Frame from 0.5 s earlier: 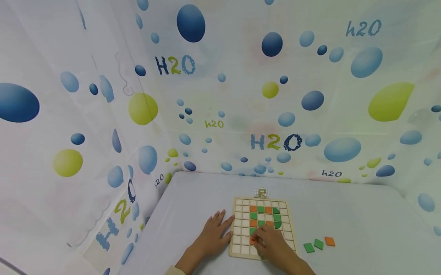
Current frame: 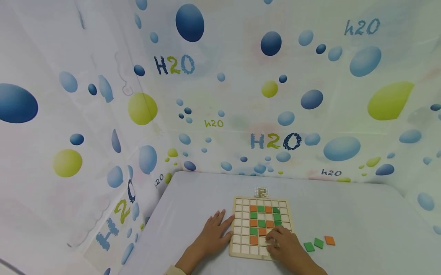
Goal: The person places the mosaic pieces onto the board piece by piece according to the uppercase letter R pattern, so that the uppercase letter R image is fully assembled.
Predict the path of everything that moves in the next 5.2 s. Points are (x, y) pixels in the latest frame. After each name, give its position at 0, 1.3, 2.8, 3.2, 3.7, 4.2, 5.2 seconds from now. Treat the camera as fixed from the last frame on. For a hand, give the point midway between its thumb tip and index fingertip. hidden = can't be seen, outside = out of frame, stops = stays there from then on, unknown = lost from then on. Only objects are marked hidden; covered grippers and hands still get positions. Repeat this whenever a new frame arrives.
green square mosaic tile: (309, 247) (309, 250) (272, 243) stops
green square mosaic tile: (318, 243) (318, 243) (318, 243) (318, 243) (313, 237) (309, 233) (302, 240)
right hand: (261, 246) (299, 250) (265, 245) (265, 247) (297, 235) (302, 232) (293, 240)

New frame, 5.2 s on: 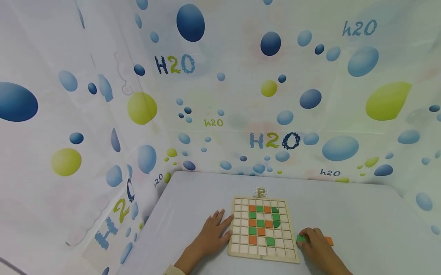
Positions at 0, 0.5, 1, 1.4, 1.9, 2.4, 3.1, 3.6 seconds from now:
green square mosaic tile: (301, 239) (273, 239) (254, 248) stops
orange square mosaic tile: (329, 241) (329, 241) (329, 241) (329, 241) (329, 241) (329, 241) (323, 242) (301, 245)
right hand: (292, 240) (263, 241) (248, 251) (246, 253) (261, 252) (315, 238) (313, 244) (291, 245)

